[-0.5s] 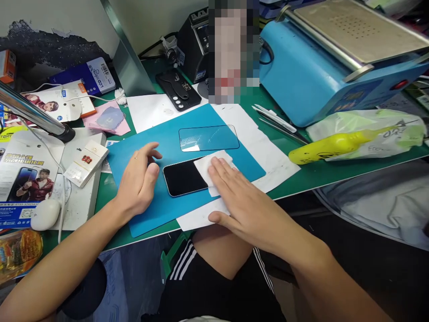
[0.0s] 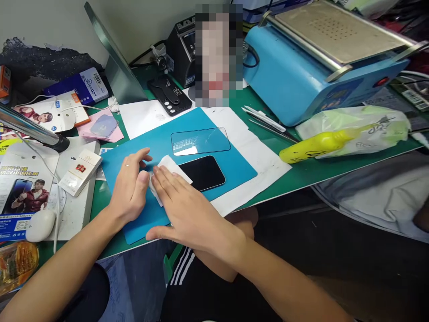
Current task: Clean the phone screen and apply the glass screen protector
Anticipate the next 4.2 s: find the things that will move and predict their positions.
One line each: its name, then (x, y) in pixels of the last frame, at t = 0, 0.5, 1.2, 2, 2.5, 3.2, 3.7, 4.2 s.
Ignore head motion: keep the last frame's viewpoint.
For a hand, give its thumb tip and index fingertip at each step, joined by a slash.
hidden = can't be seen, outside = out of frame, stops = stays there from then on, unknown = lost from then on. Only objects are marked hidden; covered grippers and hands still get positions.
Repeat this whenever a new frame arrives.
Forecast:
white cleaning cloth: (169, 178) (210, 167) (174, 180) (181, 184) (207, 176) (213, 173) (171, 192) (211, 174)
left hand: (147, 173)/(152, 152) (178, 201)/(169, 167) (167, 195)/(175, 184) (186, 224)/(194, 181) (219, 214)/(216, 175) (231, 209)/(221, 168) (196, 227)/(181, 183) (253, 221)/(226, 168)
right hand: (143, 234)/(152, 175) (201, 207)/(200, 162) (156, 246)/(153, 191) (271, 242)/(213, 215) unknown

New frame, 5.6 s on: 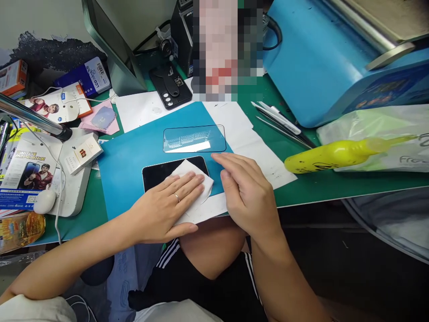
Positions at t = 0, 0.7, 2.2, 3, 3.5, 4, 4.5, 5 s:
white cleaning cloth: (190, 188) (180, 180) (154, 181) (173, 189) (175, 193) (197, 178) (175, 173) (179, 173)
left hand: (200, 231)/(205, 186) (156, 198)/(154, 159) (154, 215)/(147, 166) (156, 212)/(148, 170) (154, 208)/(149, 170) (154, 201)/(149, 166) stops
right hand: (225, 173)/(207, 155) (171, 209)/(172, 175) (133, 227)/(142, 182) (165, 223)/(157, 191) (159, 231)/(157, 195) (184, 213)/(185, 173) (160, 200)/(161, 169) (162, 201)/(163, 169)

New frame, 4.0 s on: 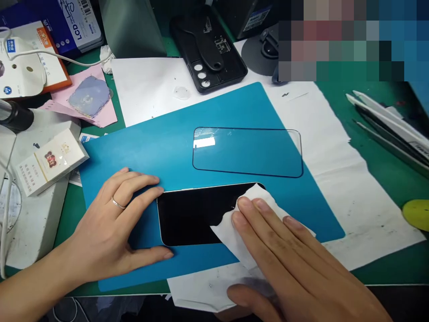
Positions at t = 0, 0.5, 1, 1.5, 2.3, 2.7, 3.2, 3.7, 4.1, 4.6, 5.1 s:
white cleaning cloth: (259, 225) (214, 209) (221, 210) (189, 215) (184, 212) (258, 214) (175, 216) (248, 218) (195, 202) (254, 222) (248, 163)
left hand: (171, 248)/(164, 190) (170, 245)/(162, 191) (168, 246)/(163, 192) (167, 242)/(162, 192) (166, 243)/(163, 190) (164, 241)/(162, 190) (161, 245)/(161, 187) (168, 256)/(165, 191) outside/(163, 182) outside/(162, 178) (136, 300)/(148, 172)
right hand: (227, 282)/(238, 216) (182, 251)/(187, 198) (184, 251)/(190, 196) (146, 270)/(163, 201) (137, 303)/(157, 206) (212, 275)/(238, 198) (137, 297)/(155, 207) (197, 274)/(234, 213) (146, 273)/(172, 195) (254, 264)/(228, 232) unknown

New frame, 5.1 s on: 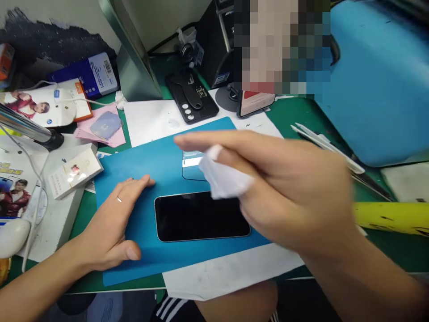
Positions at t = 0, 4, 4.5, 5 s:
white cleaning cloth: (224, 174) (157, 150) stops
black-edged glass screen protector: (216, 164) (205, 225) (213, 290) (190, 281)
left hand: (142, 262)/(152, 178) (170, 251)/(164, 198) unknown
right hand: (218, 154)/(182, 141) (234, 242)/(219, 196) (279, 309)/(208, 233) (263, 270)/(204, 256)

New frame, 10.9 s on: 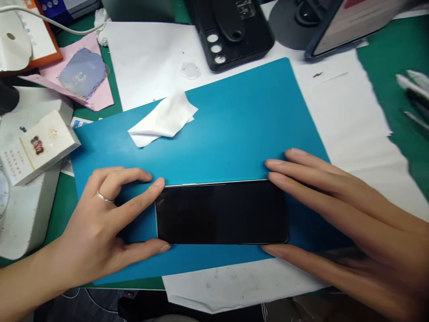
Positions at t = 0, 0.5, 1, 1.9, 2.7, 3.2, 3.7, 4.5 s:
white cleaning cloth: (164, 119) (164, 119) (164, 119) (164, 119) (164, 119) (164, 119) (186, 156) (237, 245)
left hand: (165, 240)/(168, 185) (160, 233)/(169, 182) (162, 231)/(165, 184) (170, 258)/(167, 178) (168, 249)/(159, 186) (164, 240)/(157, 190) (163, 232)/(162, 189) (162, 233)/(156, 187)
right hand: (276, 231)/(268, 174) (269, 232)/(261, 171) (271, 231)/(263, 174) (264, 232)/(316, 160) (256, 238)/(273, 176) (178, 159)/(158, 135) unknown

